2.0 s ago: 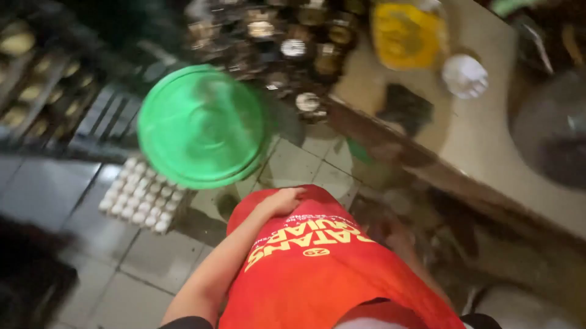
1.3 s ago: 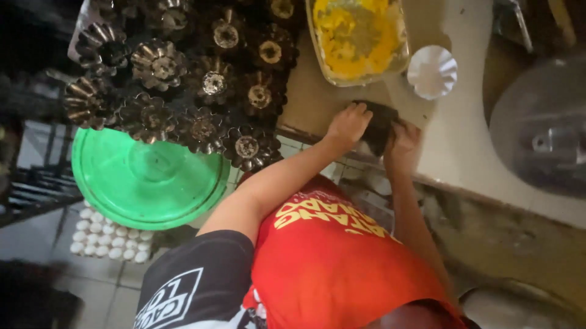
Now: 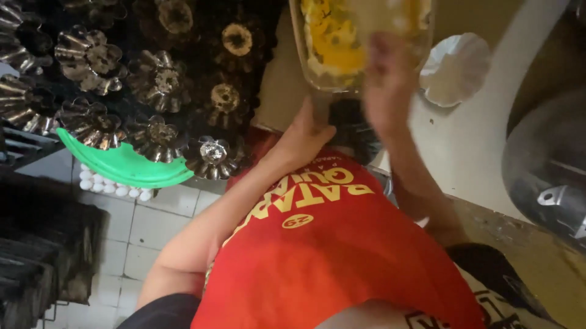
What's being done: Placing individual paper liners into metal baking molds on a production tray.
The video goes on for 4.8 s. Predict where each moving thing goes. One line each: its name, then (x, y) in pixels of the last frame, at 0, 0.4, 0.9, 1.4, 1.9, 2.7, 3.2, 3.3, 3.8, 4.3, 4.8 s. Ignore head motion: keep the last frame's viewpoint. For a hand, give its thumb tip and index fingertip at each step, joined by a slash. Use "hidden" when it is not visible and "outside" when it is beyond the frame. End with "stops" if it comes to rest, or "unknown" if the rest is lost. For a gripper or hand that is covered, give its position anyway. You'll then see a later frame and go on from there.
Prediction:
white fluted paper liner: (383, 23) (303, 35) outside outside outside outside outside outside hidden hidden hidden
white fluted paper liner: hidden hidden hidden hidden hidden hidden hidden hidden (439, 39) (321, 45) outside
left hand: (332, 129)/(321, 120) (314, 122)/(300, 81) (266, 62)/(254, 2) unknown
right hand: (380, 54)/(377, 42) (314, 65)/(307, 48) (342, 11)/(338, 3) outside outside (355, 107)/(364, 113) (431, 90)/(452, 75) (436, 89)/(446, 78) (430, 59)/(444, 58) (322, 68)/(320, 48) outside

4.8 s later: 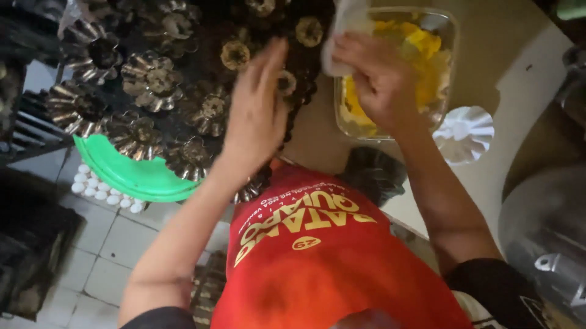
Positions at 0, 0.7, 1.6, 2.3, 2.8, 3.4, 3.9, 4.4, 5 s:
white fluted paper liner: (346, 35) (315, 32) (329, 29) (312, 45) stops
white fluted paper liner: hidden hidden hidden (476, 128) (360, 87) (321, 73) (279, 79) (287, 85) (293, 82)
left hand: (279, 109)/(288, 56) (291, 46)/(302, 38) (305, 74)/(371, 33) (343, 167)/(337, 132) (348, 162)/(342, 129) (228, 129)/(240, 80) (255, 112)/(271, 100) (258, 103)/(282, 94) (274, 98)/(294, 89)
right hand: (356, 60)/(348, 49) (329, 49)/(314, 45) (431, 149)/(451, 141) (474, 139)/(475, 137) (354, 113)/(348, 98) (329, 101)/(320, 89) (288, 104)/(283, 102) (346, 159)/(341, 145) (440, 151)/(456, 143)

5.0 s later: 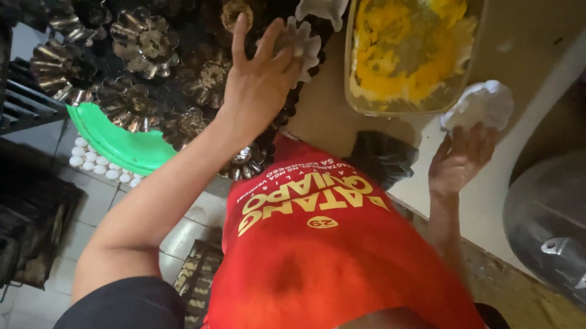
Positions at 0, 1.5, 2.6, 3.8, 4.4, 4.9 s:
white fluted paper liner: (299, 48) (287, 53) stops
white fluted paper liner: hidden (358, 81) (249, 100) (259, 104) stops
white fluted paper liner: hidden hidden hidden (483, 108) (368, 66) (356, 105)
left hand: (278, 66)/(300, 56) (271, 160)/(272, 114) (237, 140)/(248, 123) (335, 162)/(353, 127) (354, 143)/(365, 116) (307, 175)/(310, 153)
right hand: (451, 130)/(469, 122) (363, 94)/(375, 98) (242, 159)/(241, 121) (464, 127)/(477, 124) (375, 94)/(363, 80) (355, 123)/(348, 104)

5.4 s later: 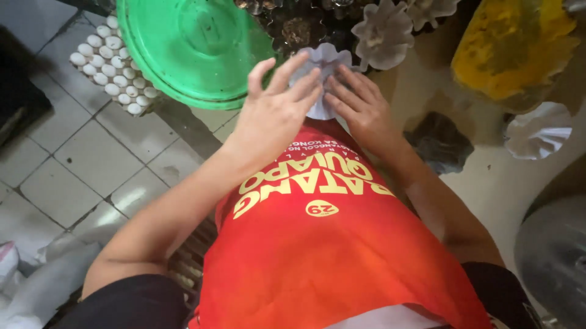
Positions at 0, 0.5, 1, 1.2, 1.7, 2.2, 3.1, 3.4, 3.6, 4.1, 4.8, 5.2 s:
white fluted paper liner: (320, 78) (325, 85) (330, 84) (340, 78) (337, 78) (333, 71) stops
white fluted paper liner: hidden hidden hidden hidden hidden hidden hidden hidden hidden (577, 121) (544, 27) (564, 16)
left hand: (292, 106)/(319, 79) (298, 108)/(317, 84) (294, 90)/(320, 77) (319, 91)/(325, 78) (337, 96)/(338, 68) (314, 93)/(322, 84) (339, 110)/(363, 102) (374, 152)/(392, 157) (392, 151)/(404, 157) (443, 130)/(456, 114) (484, 101)/(463, 68) (479, 105)/(461, 78)
right hand: (332, 105)/(327, 96) (330, 115)/(325, 94) (413, 148)/(435, 129) (437, 146)/(438, 142) (427, 139)/(436, 126) (331, 99)/(339, 87) (432, 129)/(445, 116) (451, 151)/(467, 147) (496, 141)/(532, 127) (544, 137)/(546, 134) (501, 61)/(502, 43) (541, 25)/(565, 28)

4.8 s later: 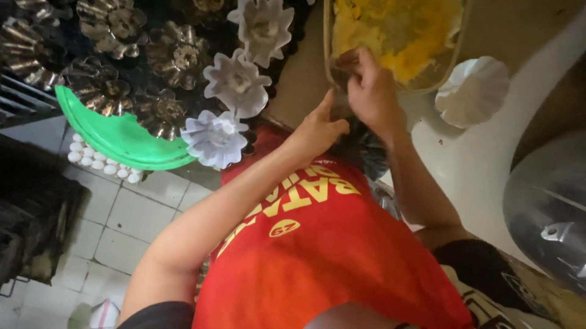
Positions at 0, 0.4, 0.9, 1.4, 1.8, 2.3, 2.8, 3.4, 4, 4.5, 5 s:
white fluted paper liner: (355, 44) (343, 45) outside outside outside outside outside outside hidden hidden hidden
white fluted paper liner: hidden hidden hidden hidden hidden hidden hidden (481, 88) (468, 59) (344, 41) (312, 7)
left hand: (345, 125)/(329, 87) (339, 132)/(329, 99) outside outside outside outside outside outside (323, 81)/(323, 30) (320, 124)/(328, 92) (248, 129)/(259, 82)
right hand: (353, 74)/(342, 60) (352, 43)/(375, 37) outside outside outside (378, 155)/(383, 146) (437, 111)/(456, 98) (462, 108)/(463, 105) (456, 72)/(467, 73) (346, 69)/(339, 59) (306, 36)/(299, 19)

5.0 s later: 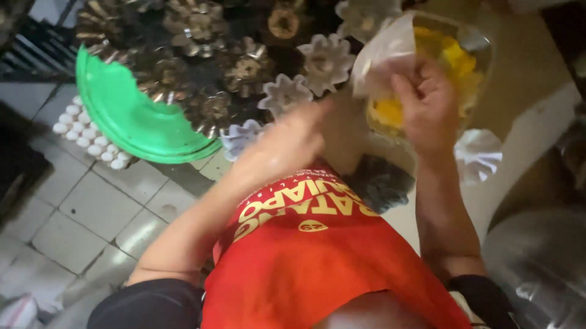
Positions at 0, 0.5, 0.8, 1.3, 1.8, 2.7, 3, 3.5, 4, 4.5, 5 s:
white fluted paper liner: (385, 57) (279, 16) (284, 11) (292, 15) (306, 27) (287, 28) stops
white fluted paper liner: hidden hidden hidden hidden hidden (487, 145) (446, 77) (387, 84) (412, 9) outside outside
left hand: (317, 142)/(332, 105) (247, 47)/(262, 33) (264, 48)/(267, 48) (265, 49)/(281, 44) (275, 47)/(281, 33) (361, 154)/(358, 121) (364, 151)/(361, 124) (360, 153)/(371, 127) (299, 58)/(325, 55) outside outside
right hand: (387, 80)/(384, 66) (292, 38)/(283, 35) (290, 49)/(280, 37) (382, 100)/(378, 88) (456, 162)/(467, 158) (479, 153)/(480, 156) (461, 116)/(467, 104) (385, 104)/(385, 103) (406, 23)/(408, 9) outside (336, 17)/outside

